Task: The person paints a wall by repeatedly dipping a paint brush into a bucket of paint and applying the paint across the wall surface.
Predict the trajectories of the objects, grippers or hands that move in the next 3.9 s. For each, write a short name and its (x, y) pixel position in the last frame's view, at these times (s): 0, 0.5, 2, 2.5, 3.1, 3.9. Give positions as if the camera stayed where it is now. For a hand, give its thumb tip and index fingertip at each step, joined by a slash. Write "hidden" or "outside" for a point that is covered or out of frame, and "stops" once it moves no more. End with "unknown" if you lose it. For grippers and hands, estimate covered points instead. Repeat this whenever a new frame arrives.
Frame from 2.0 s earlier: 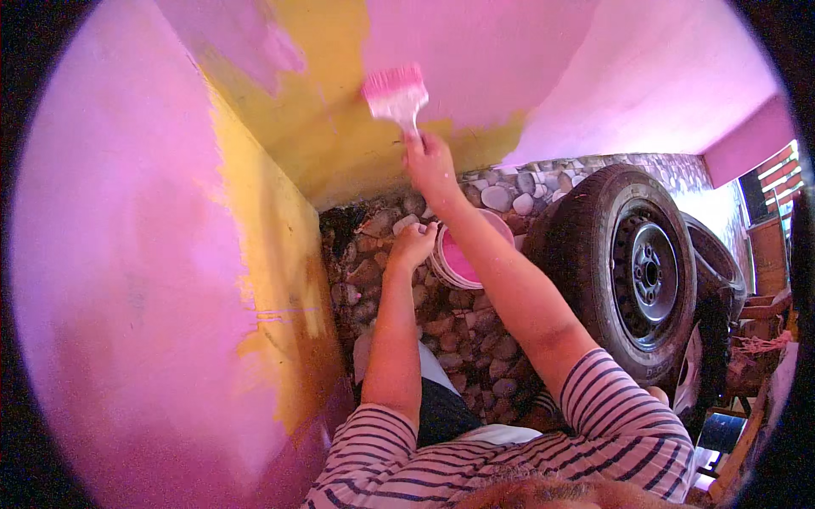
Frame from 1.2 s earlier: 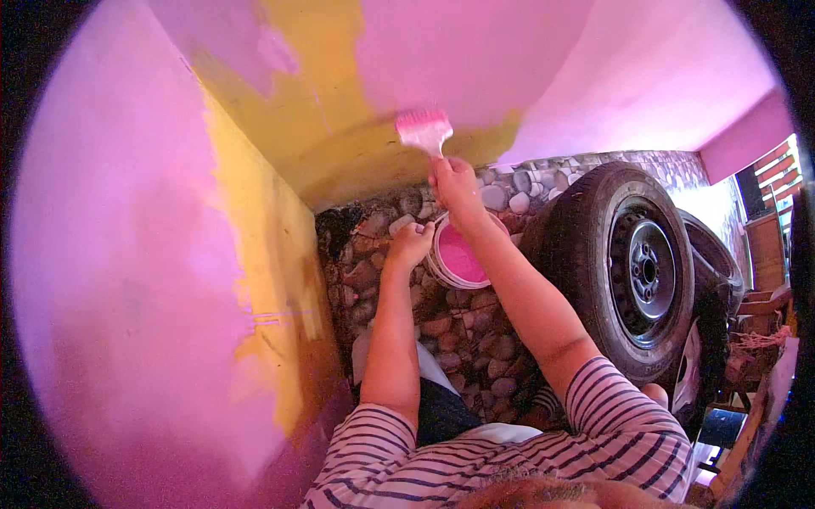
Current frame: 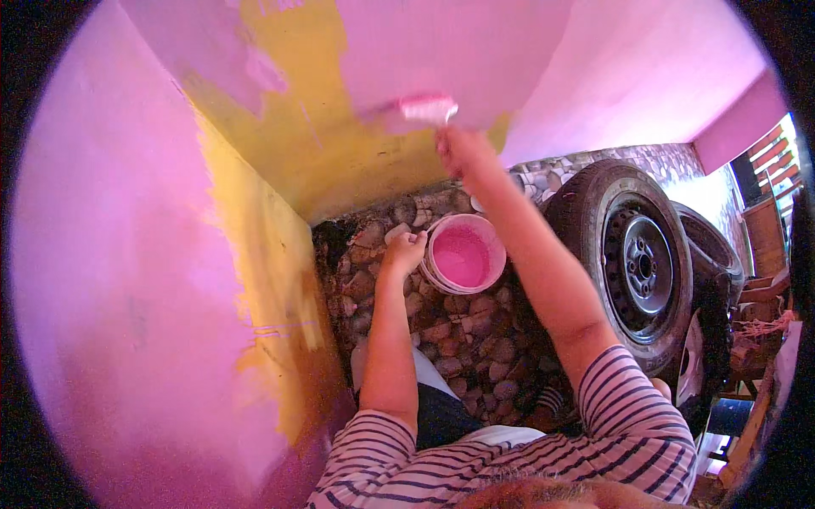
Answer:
wide paint brush with white handle: (430, 112) (452, 91) (484, 246) (461, 245) (465, 245) (476, 256)
right hand: (447, 133)/(447, 145) (463, 120)/(452, 133) (495, 249)/(506, 245) (459, 246)/(469, 248) (461, 241)/(474, 240) (514, 262)/(518, 269)

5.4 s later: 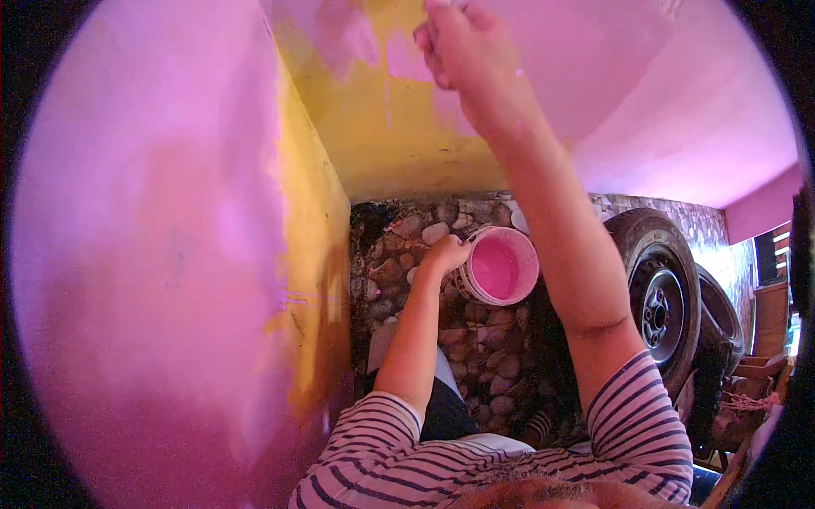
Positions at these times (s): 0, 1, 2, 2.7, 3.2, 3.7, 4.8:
wide paint brush with white handle: hidden (427, 30) (444, 120) (366, 4) (458, 161) (494, 271) (489, 266)
right hand: (426, 16)/(421, 39) (433, 74)/(430, 86) (445, 142)/(437, 156) (379, 48)/(379, 65) (479, 193)/(478, 199) (515, 281)/(516, 283) (505, 265)/(507, 266)

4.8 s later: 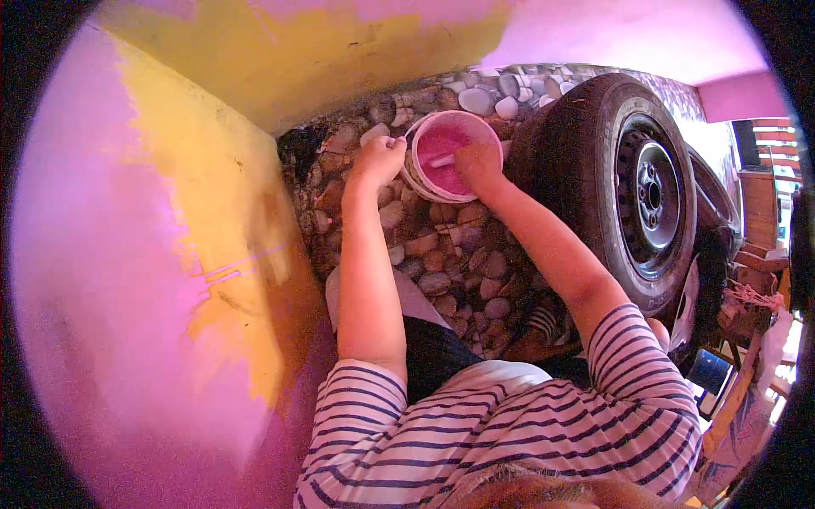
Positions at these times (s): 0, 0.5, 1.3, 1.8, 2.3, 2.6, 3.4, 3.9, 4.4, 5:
wide paint brush with white handle: (442, 160) (460, 153) (394, 57) (224, 25) outside (270, 47) (230, 27) outside (312, 72) (377, 95)
left hand: (406, 136)/(395, 146) (401, 136)/(394, 146) (395, 140)/(386, 147) (415, 133)/(408, 139) (408, 137)/(407, 142) (418, 137)/(411, 143) (400, 133)/(397, 149) (385, 130)/(386, 144) (310, 108)/(336, 97) (376, 127)/(379, 136)
right hand: (460, 156)/(463, 156) (484, 154)/(481, 146) (409, 101)/(397, 106) (217, 41)/(226, 65) (194, 18)/(214, 32) (266, 66)/(268, 88) (225, 45)/(229, 67) (192, 11)/(207, 28) (320, 83)/(340, 110) (525, 80)/(525, 85)

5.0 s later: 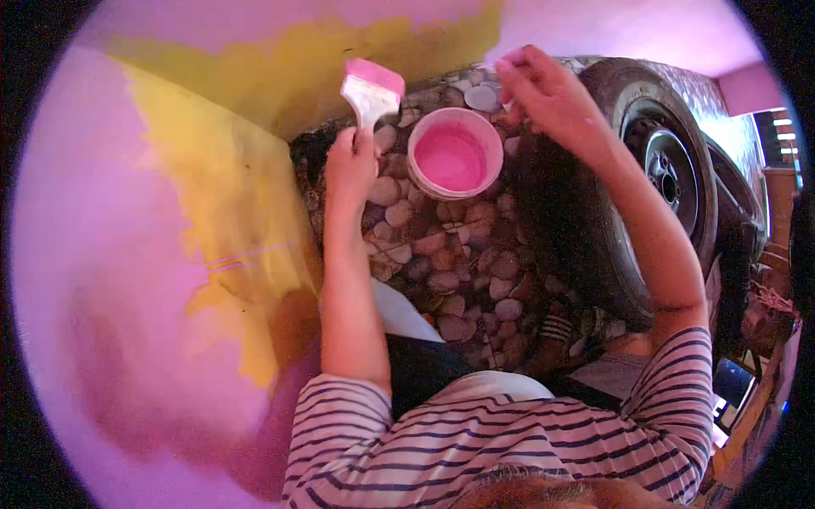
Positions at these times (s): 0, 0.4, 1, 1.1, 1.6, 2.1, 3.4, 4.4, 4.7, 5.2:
wide paint brush with white handle: (371, 97) (456, 139) (456, 151) (457, 153) (443, 147) (435, 130) (115, 53) (271, 108) (230, 90) (243, 108)
left hand: (370, 126)/(376, 135) (433, 151)/(424, 154) (449, 147)/(436, 145) (457, 149)/(442, 145) (429, 140)/(425, 132) (414, 123)/(399, 138) (124, 59)/(134, 46) (271, 113)/(278, 119) (241, 100)/(242, 89) (252, 113)/(254, 102)
right hand: (500, 68)/(507, 74) (608, 178)/(603, 161) (626, 196)/(623, 186) (625, 196)/(623, 185) (615, 191)/(608, 180) (600, 189)/(595, 183) (590, 181)/(586, 180) stops

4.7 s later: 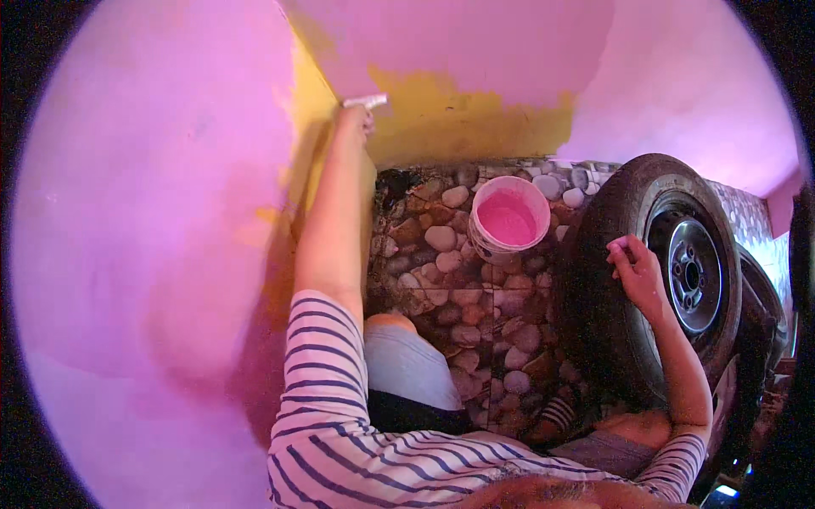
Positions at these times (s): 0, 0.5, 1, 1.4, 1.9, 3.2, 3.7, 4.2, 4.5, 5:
wide paint brush with white handle: (364, 102) (368, 120) (363, 111) (358, 103) hidden (348, 53) (393, 105) (395, 69) (416, 126) (396, 45)
left hand: (369, 113)/(373, 106) (373, 127)/(377, 120) (297, 13)/(290, 23) (368, 118)/(362, 122) (309, 7)/(296, 11) (353, 77)/(362, 84) (391, 110)/(395, 111) (404, 91)/(410, 99) (421, 135)/(424, 133) (402, 70)/(413, 83)

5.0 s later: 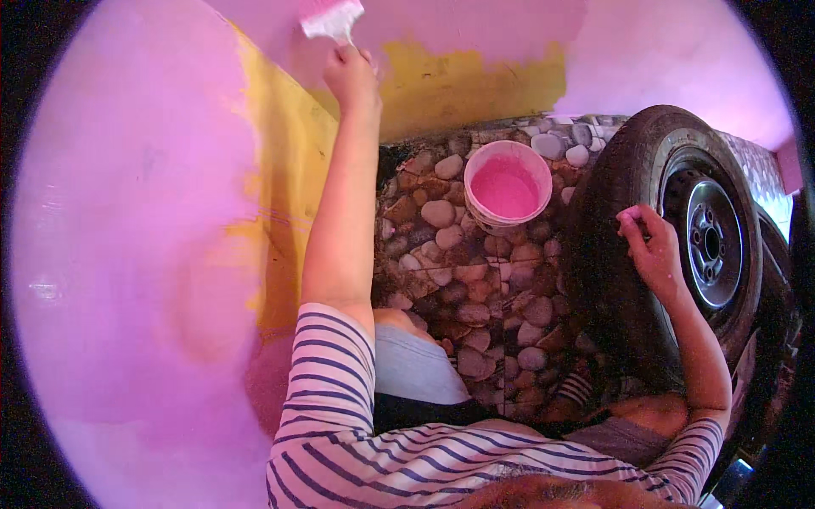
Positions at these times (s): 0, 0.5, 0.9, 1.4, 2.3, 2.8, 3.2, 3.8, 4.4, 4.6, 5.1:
wide paint brush with white handle: (334, 19) (396, 90) (400, 90) (405, 89) (536, 63) (506, 182) (501, 178) (509, 175) (520, 173) (517, 166) (389, 104)
left hand: (346, 45)/(361, 56) (389, 99)/(391, 94) (356, 6)/(369, 11) (429, 101)/(434, 99) outside outside outside/(314, 0) (366, 1)/(366, 16) (441, 136)/(432, 150) (434, 136)/(425, 152) (521, 42)/(506, 43)
right hand: (624, 219)/(625, 220) (623, 216)/(623, 218) (624, 218)/(624, 219) (625, 206)/(622, 209) (596, 61)/(590, 72) (505, 171)/(525, 168) (488, 174)/(514, 169) (515, 159)/(534, 159) (537, 153)/(554, 154) (543, 139)/(560, 141) (429, 88)/(448, 86)

